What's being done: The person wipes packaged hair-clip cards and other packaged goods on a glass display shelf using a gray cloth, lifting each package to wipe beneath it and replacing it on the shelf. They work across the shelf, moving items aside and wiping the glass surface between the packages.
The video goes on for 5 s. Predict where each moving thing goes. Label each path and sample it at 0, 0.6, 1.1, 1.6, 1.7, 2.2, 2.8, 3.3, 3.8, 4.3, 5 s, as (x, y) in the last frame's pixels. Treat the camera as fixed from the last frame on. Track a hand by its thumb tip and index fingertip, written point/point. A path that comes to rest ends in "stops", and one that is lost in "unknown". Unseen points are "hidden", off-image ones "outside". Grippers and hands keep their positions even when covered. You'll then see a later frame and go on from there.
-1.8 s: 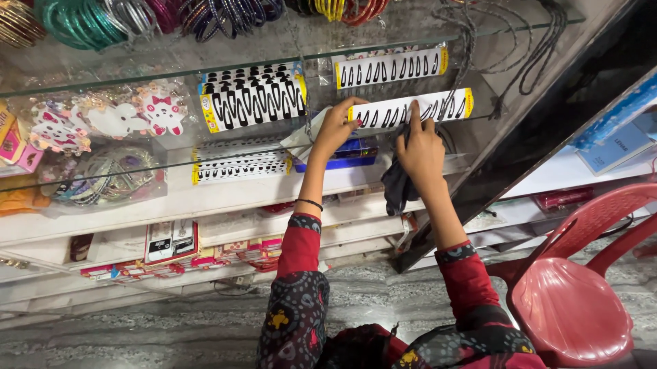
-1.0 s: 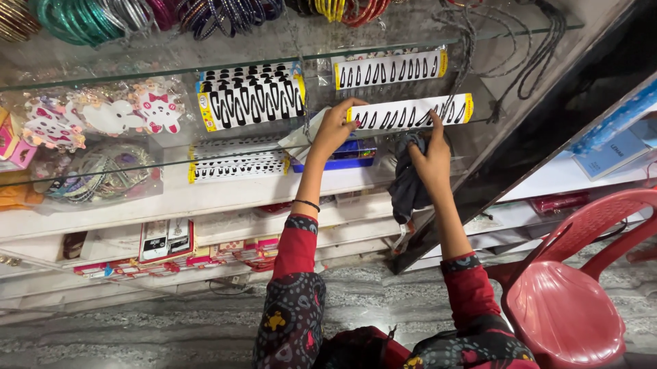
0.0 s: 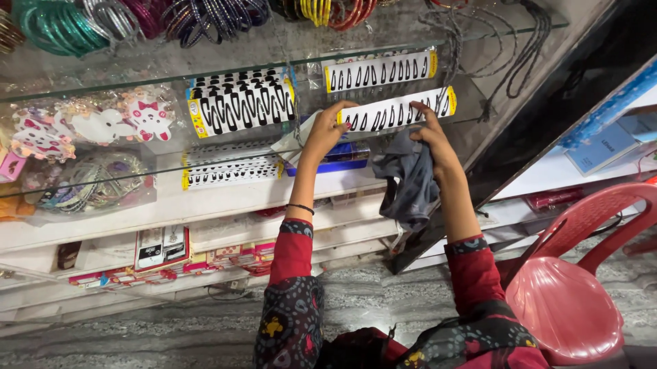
gray cloth: (409, 179) (393, 145) (427, 145) (410, 147) (421, 149) (449, 148) (445, 138) (442, 136) (447, 135) (440, 130) (442, 134)
white card of black hair clips: (396, 112) (404, 114) (402, 114) (401, 112) (399, 111) (387, 100) (381, 63) (375, 60) stops
left hand: (349, 128)/(359, 107) (351, 127)/(359, 107) (350, 125)/(357, 107) (348, 126)/(356, 105) (346, 126)/(354, 101) (335, 113)/(342, 88) (336, 79)/(326, 50) (334, 74)/(318, 52) (342, 75)/(327, 57) (269, 173)/(272, 162) (239, 150)/(231, 134)
right hand: (417, 137)/(411, 105) (404, 132)/(414, 114) (452, 127)/(455, 105) (420, 139)/(418, 117) (435, 132)/(435, 111) (473, 103)/(479, 83) (459, 101)/(466, 82) (458, 101)/(466, 81) (460, 100)/(469, 80) (455, 99)/(463, 82) (457, 105)/(465, 89)

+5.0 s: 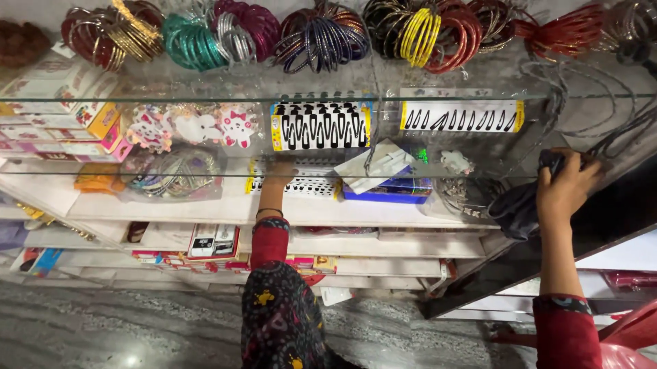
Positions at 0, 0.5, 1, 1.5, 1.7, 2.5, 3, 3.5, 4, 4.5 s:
gray cloth: (519, 201) (516, 208) (517, 206) (521, 205) (522, 207) (498, 235) (462, 219) (435, 208) (433, 204) (431, 223)
white card of black hair clips: (300, 166) (294, 170) (294, 167) (288, 165) (286, 178) (434, 173) (453, 183) (456, 164) (446, 165) (444, 163)
left hand: (299, 171)/(295, 154) (300, 174)/(298, 155) (294, 173)/(295, 153) (291, 181)/(290, 153) (290, 193)/(285, 161) (419, 176)/(426, 146) (435, 187)/(441, 169) (440, 168)/(448, 150) (436, 166)/(444, 148) (430, 163)/(439, 147)
right hand: (544, 174)/(558, 160) (543, 178)/(558, 165) (542, 176)/(559, 162) (544, 173)/(562, 159) (546, 174)/(562, 160) (516, 232)/(517, 215) (471, 228)/(476, 208) (426, 231)/(417, 218) (425, 225)/(416, 217) (430, 210)/(422, 200)

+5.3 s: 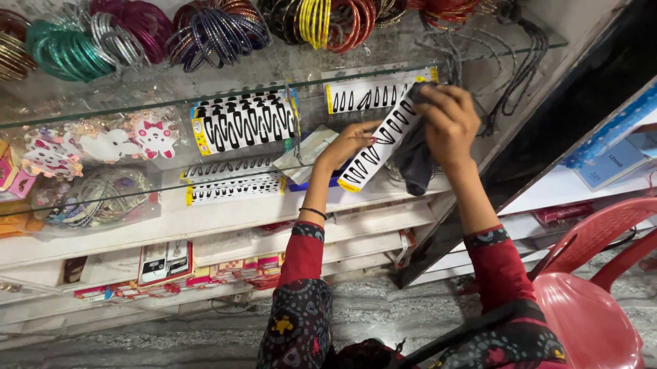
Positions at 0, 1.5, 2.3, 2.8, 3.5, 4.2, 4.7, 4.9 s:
gray cloth: (415, 149) (344, 176) (437, 148) (431, 153) (433, 147) (444, 153) (449, 142) (449, 140)
white card of black hair clips: (384, 139) (376, 122) (385, 134) (392, 96) (389, 91) (380, 104) (388, 100) (388, 99)
left hand: (375, 143)/(387, 123) (370, 121)/(384, 103) (378, 147)/(399, 118) (384, 120)/(409, 74) (388, 110)/(404, 84) (330, 93)/(304, 90) (339, 86)/(319, 85) (338, 97)/(327, 87)
right hand: (430, 115)/(419, 106) (345, 194)/(334, 184) (464, 113)/(467, 93) (454, 123)/(452, 105) (457, 124)/(453, 103) (432, 106)/(455, 74) (429, 102)/(441, 75) (431, 98)/(444, 71)

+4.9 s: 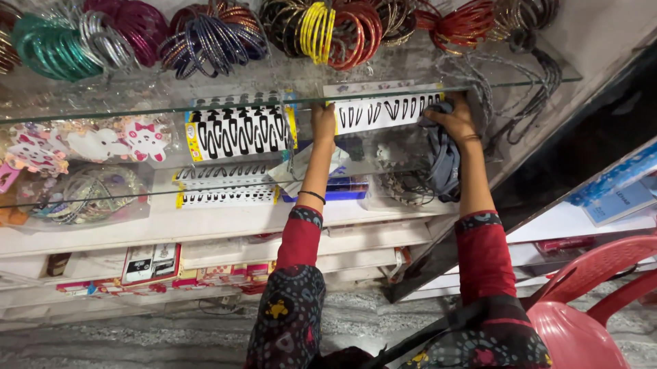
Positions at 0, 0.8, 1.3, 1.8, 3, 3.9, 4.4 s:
white card of black hair clips: (384, 111) (402, 111) (403, 110) (404, 109) (414, 110) stops
left hand: (335, 104)/(326, 94) (351, 97)/(339, 89) (352, 92)/(345, 92) (357, 93)/(342, 81) (361, 98)/(347, 81) (356, 90)/(350, 90) (354, 90)/(352, 87)
right hand: (426, 114)/(442, 88) (433, 115)/(456, 97) (440, 112)/(459, 101) (437, 113)/(443, 98) (446, 115)/(447, 98) stops

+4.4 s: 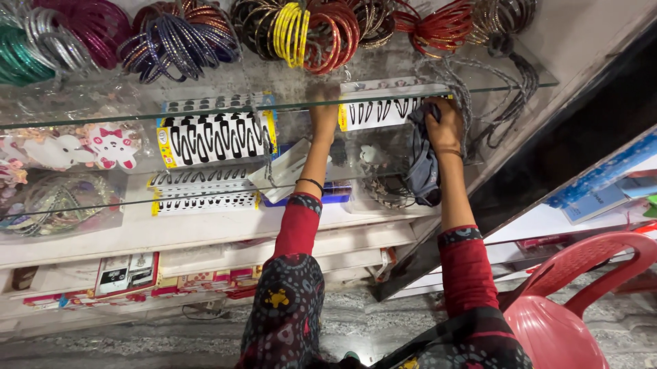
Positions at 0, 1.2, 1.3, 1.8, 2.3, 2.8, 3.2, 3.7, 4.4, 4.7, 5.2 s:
gray cloth: (423, 158) (424, 159) (425, 158) (431, 156) (430, 156) (385, 166) (388, 162) (392, 164) (398, 173) (396, 171) (388, 164)
flat packet of white and beige strips: (281, 172) (281, 172) (281, 172) (281, 172) (281, 172) (281, 172) (281, 172) (292, 172) (333, 187) (342, 172) (335, 127)
left hand: (336, 90)/(333, 88) (336, 93)/(340, 92) (337, 93)/(342, 92) (342, 89)/(334, 87) (348, 207)/(352, 202) (236, 197)/(228, 184) (244, 187)/(231, 167) (279, 202)/(281, 186) (285, 192)/(287, 187) (296, 179)/(300, 171) (309, 139)/(304, 130)
right hand: (429, 113)/(429, 99) (431, 115)/(433, 100) (431, 114)/(433, 100) (436, 111)/(439, 98) (435, 108)/(435, 95) (385, 137)/(380, 120) (392, 133)/(389, 118) (394, 134)/(394, 118) (393, 136)/(392, 119) (396, 135)/(398, 117) (391, 137)/(399, 116)

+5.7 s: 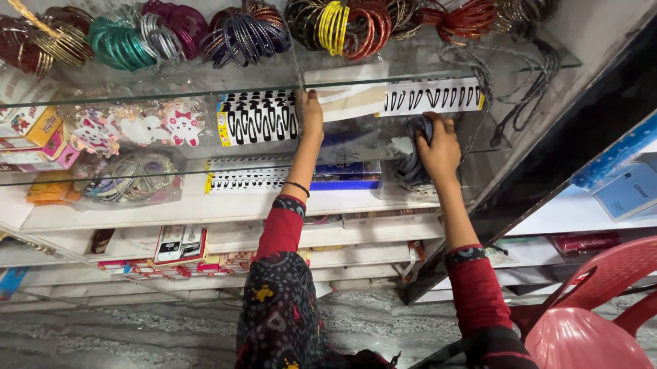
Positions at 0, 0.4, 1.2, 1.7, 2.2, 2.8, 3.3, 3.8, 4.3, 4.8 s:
gray cloth: (415, 154) (415, 154) (416, 155) (417, 153) (419, 155) (400, 168) (399, 139) (397, 125) stops
flat packet of white and beige strips: (347, 94) (341, 94) (348, 94) (347, 92) (347, 90) (378, 102) (358, 93) (351, 93) (345, 94) (346, 93)
left hand: (314, 90)/(309, 84) (308, 83)/(293, 74) (313, 81)/(301, 67) (322, 62)/(310, 56) (315, 72)/(308, 54) (349, 132)/(327, 118) (379, 140)/(369, 122) (388, 144)/(372, 122) (387, 145)/(370, 123) (382, 148)/(366, 122)
right hand: (419, 133)/(428, 114) (420, 133)/(429, 116) (421, 133)/(430, 115) (423, 133)/(432, 115) (424, 133)/(434, 116) (395, 114)/(397, 106) (376, 82)/(379, 77) (377, 81)/(370, 74) (359, 78)/(363, 64) (400, 66)/(407, 61)

